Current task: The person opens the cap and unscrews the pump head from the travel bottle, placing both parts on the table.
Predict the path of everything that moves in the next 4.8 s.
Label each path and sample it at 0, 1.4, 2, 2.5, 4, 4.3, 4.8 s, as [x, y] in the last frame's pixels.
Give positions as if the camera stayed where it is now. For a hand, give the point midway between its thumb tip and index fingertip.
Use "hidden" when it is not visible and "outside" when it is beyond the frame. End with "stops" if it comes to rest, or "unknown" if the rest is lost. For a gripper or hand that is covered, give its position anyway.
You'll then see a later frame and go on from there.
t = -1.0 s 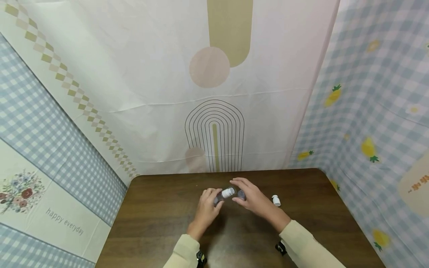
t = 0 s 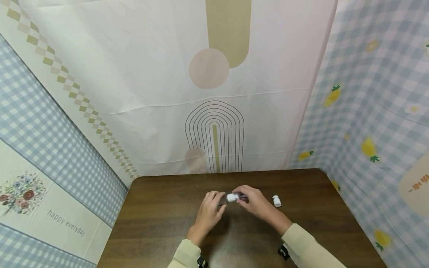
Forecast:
clear plastic travel bottle: [223, 200] [228, 202] [236, 203] stops
white pump head: [233, 197] [238, 201] [246, 202] stops
clear plastic cap: [237, 197] [243, 201] [252, 201] [256, 200] [263, 203] [263, 206] [262, 207]
left hand: [227, 199] [231, 202] [238, 203] stops
right hand: [236, 197] [242, 200] [250, 201] [259, 201] [263, 205] [262, 206] [261, 208]

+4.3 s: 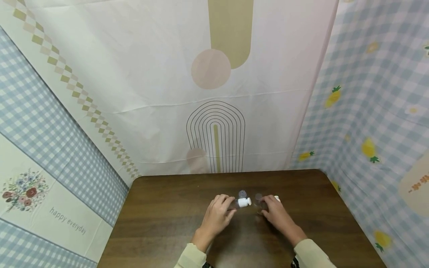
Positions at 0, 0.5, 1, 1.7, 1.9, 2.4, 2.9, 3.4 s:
clear plastic travel bottle: [235, 204] [234, 204] [235, 206] [235, 205] [236, 206] [237, 206] [241, 208] [244, 209]
white pump head: [244, 202] [244, 202] [244, 203] [245, 204] [246, 203] [247, 204] [251, 206] [254, 208]
left hand: [237, 204] [236, 204] [237, 205] [237, 206] [238, 206] [239, 206] [242, 208] [245, 208]
right hand: [262, 206] [261, 208] [261, 208] [267, 201] [266, 199] [255, 201] [253, 205] [254, 206]

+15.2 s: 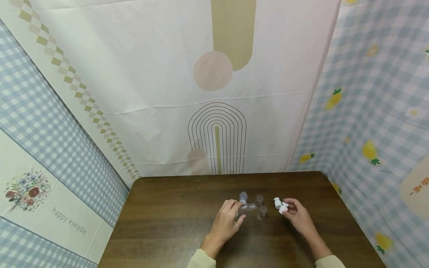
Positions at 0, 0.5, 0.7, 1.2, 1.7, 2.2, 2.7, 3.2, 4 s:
white pump head: [284, 208] [283, 213] [283, 214] [282, 215] stops

